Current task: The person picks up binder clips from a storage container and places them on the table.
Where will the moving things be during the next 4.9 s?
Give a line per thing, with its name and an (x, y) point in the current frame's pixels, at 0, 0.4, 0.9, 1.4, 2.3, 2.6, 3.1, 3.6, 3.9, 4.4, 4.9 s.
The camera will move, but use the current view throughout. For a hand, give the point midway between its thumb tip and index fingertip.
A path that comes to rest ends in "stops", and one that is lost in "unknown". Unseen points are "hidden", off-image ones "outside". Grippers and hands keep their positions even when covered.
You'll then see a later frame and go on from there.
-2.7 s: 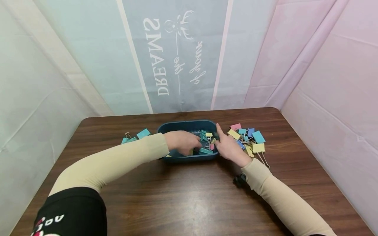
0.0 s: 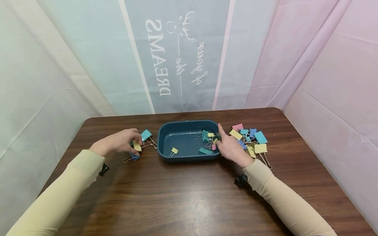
small yellow binder clip: (175, 151) (175, 151) (175, 151) hidden hidden hidden hidden hidden (162, 147) (148, 135) (146, 140)
left hand: (140, 152) (144, 146) (168, 143) (179, 151) (181, 156) (181, 155) (180, 151) (181, 148) (173, 143) (151, 136) (141, 139)

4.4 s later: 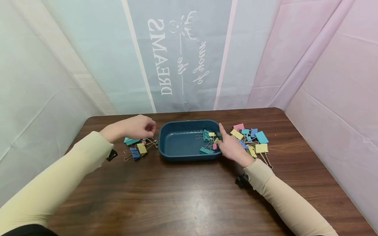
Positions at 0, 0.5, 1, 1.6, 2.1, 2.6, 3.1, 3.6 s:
small yellow binder clip: (149, 134) (147, 139) (145, 143) (145, 143) (145, 143) (145, 143) (145, 143) hidden
left hand: (152, 135) (143, 138) (146, 133) (188, 128) (210, 134) (212, 140) (210, 140) (204, 134)

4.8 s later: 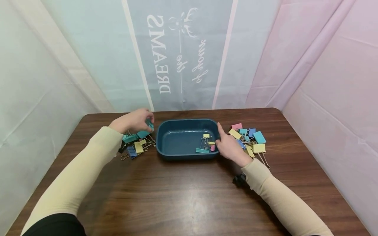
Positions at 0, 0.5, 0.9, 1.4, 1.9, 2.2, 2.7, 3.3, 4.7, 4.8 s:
teal binder clip: (150, 125) (137, 127) stops
teal binder clip: (202, 151) (202, 151) (202, 151) (202, 151) (202, 151) (202, 151) (202, 151) hidden (193, 150) (191, 148)
left hand: (153, 128) (140, 130) (138, 130) (141, 125) (164, 120) (185, 124) (207, 147) (209, 153) (195, 151) (193, 149)

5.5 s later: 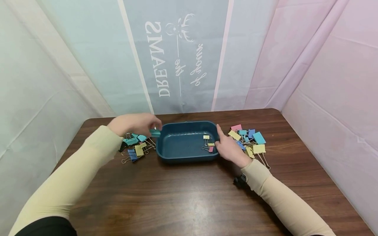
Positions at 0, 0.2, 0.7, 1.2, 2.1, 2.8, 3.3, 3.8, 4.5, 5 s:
teal binder clip: (155, 133) (142, 133) (138, 141) stops
left hand: (156, 134) (143, 133) (139, 141) (146, 135) (207, 131) (212, 139) (211, 141) (207, 141) (211, 145) (209, 146)

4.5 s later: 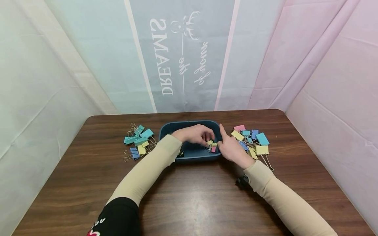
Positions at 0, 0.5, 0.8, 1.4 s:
small yellow binder clip: (210, 142) (209, 144) (210, 144) (209, 130)
left hand: (214, 144) (212, 145) (213, 145) (213, 132)

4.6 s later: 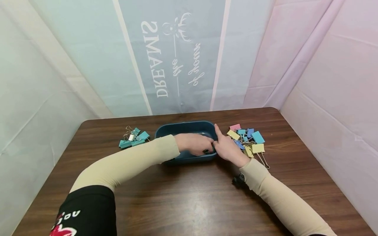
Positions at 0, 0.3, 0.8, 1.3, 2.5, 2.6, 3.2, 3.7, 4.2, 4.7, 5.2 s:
small pink binder clip: (208, 149) (207, 148) (204, 149) (202, 149) (136, 133) (133, 135) (129, 142) stops
left hand: (210, 156) (207, 154) (206, 155) (202, 153) (136, 138) (134, 139) (134, 138) (165, 130) (200, 130) (210, 142) (211, 146)

